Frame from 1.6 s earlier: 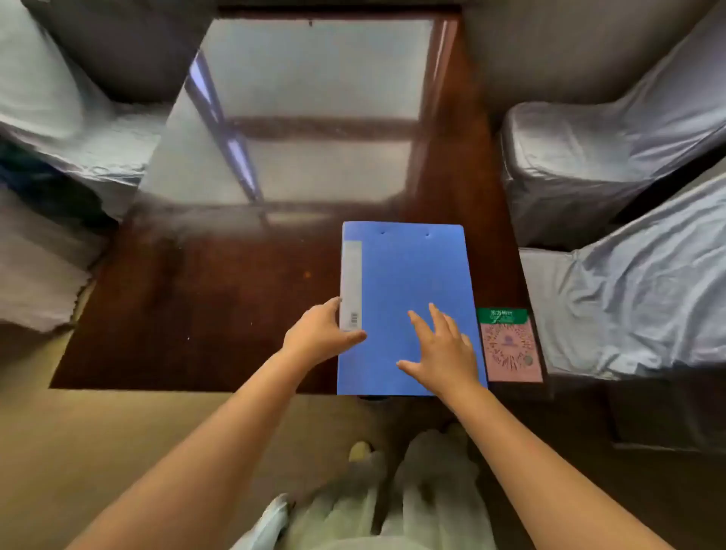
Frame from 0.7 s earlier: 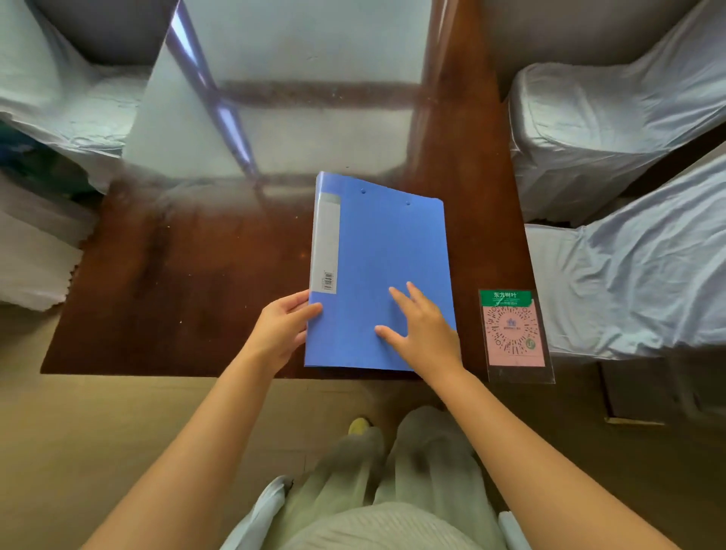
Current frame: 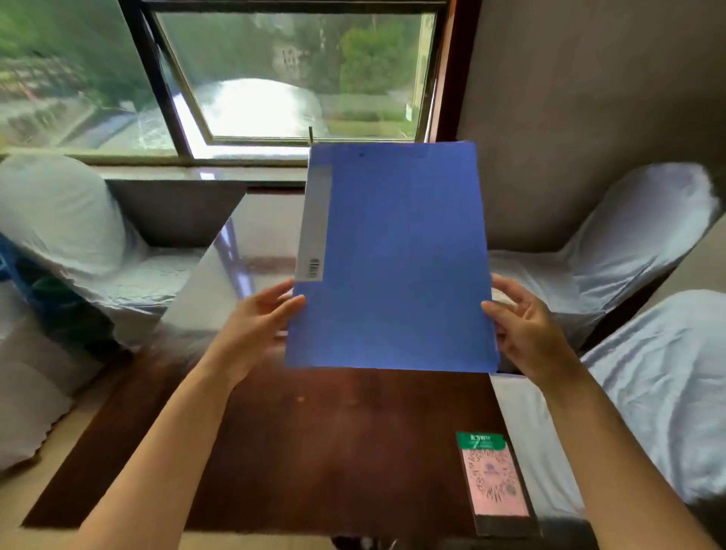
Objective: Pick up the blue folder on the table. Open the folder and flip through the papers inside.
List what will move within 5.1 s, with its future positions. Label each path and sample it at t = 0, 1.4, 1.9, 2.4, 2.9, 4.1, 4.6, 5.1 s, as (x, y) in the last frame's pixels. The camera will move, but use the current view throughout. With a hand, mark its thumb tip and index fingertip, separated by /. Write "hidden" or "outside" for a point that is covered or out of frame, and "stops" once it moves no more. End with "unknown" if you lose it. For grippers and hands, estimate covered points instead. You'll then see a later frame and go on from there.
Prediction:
blue plastic folder: (392, 256) (334, 278) (320, 255) (306, 257) (327, 267) (304, 268) (287, 273) (293, 269)
clipped paper menu sheets: hidden (425, 268) (418, 254) (409, 256) (411, 246) (370, 262) (344, 265) (312, 257)
left hand: (307, 299)/(309, 271) (306, 355)/(307, 340) (294, 357)/(288, 332) (288, 363)/(280, 344) (311, 372)/(310, 344) (276, 373)/(270, 345) (264, 375)/(258, 346) (275, 373)/(271, 340)
right hand: (479, 301)/(471, 275) (511, 295)/(500, 269) (497, 326)/(518, 257) (494, 296)/(497, 294) (352, 340)/(356, 306) (473, 322)/(469, 315) (491, 254)/(482, 227) (306, 305)/(318, 241)

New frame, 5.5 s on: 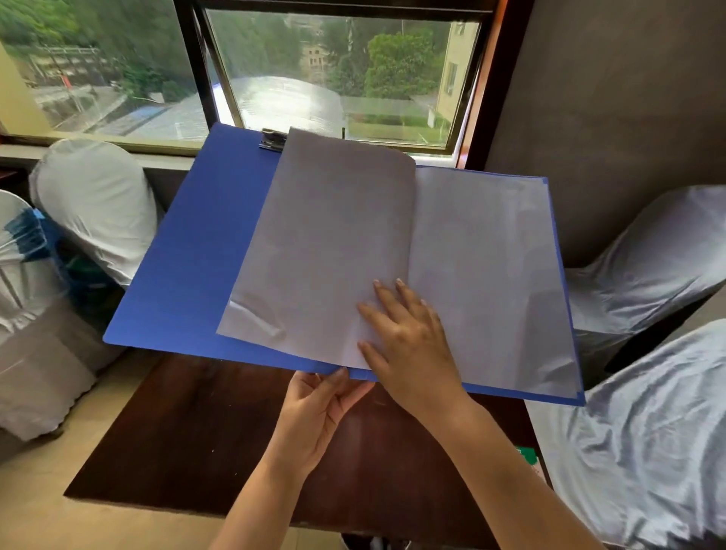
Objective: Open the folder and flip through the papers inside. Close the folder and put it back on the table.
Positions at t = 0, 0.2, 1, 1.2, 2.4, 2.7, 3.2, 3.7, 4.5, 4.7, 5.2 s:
blue plastic folder: (363, 266) (365, 272) (377, 263) (377, 266) (397, 272) (386, 275) (382, 274) (373, 271) (459, 292) (455, 306) (449, 344)
clipped paper menu sheets: (403, 266) (403, 272) (418, 262) (413, 262) (434, 268) (435, 277) (416, 271) (410, 273) hidden hidden hidden
left hand: (344, 368)/(347, 340) (341, 370)/(343, 346) (347, 368)/(348, 340) (347, 368)/(346, 341) (365, 381)/(365, 341) (379, 382)/(374, 344) (352, 379)/(349, 343) (343, 372)/(348, 357) (352, 347)/(367, 350) (354, 355)/(364, 349) (359, 395)/(372, 385)
right hand: (358, 334)/(358, 289) (427, 321)/(429, 277) (562, 351)/(566, 345) (563, 351)/(568, 347) (390, 340)/(404, 279) (393, 338)/(392, 292) (579, 341)/(576, 313) (565, 345)/(568, 309) (582, 328)/(539, 315) (560, 344)/(534, 323) (529, 397)/(523, 388)

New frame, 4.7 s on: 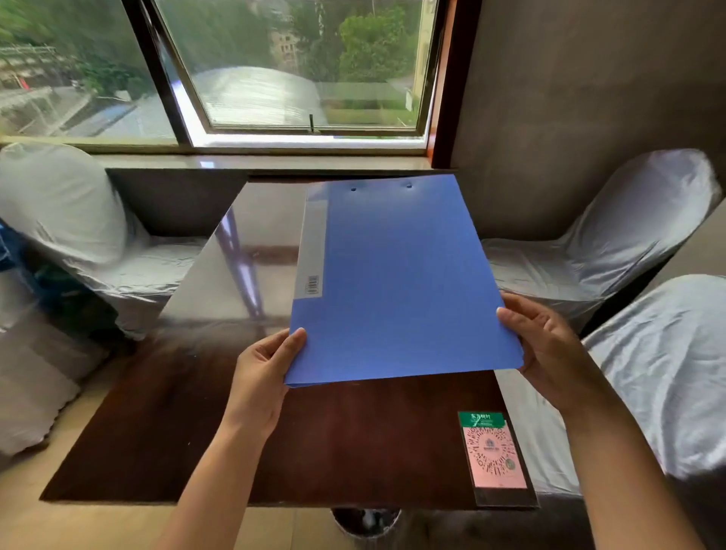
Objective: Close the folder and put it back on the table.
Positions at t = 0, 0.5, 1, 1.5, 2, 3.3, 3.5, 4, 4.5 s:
blue plastic folder: (399, 279) (403, 318) (384, 402) (385, 403) (388, 404) (395, 405) stops
left hand: (303, 334)/(315, 327) (319, 374)/(331, 364) (315, 452)/(328, 442) (333, 469)/(324, 430) (347, 516)/(361, 477) (359, 514)/(371, 480) stops
right hand: (498, 307)/(478, 289) (481, 361)/(474, 353) (448, 446)/(450, 441) (437, 474)/(443, 440) (440, 516)/(433, 475) (450, 512)/(446, 475) stops

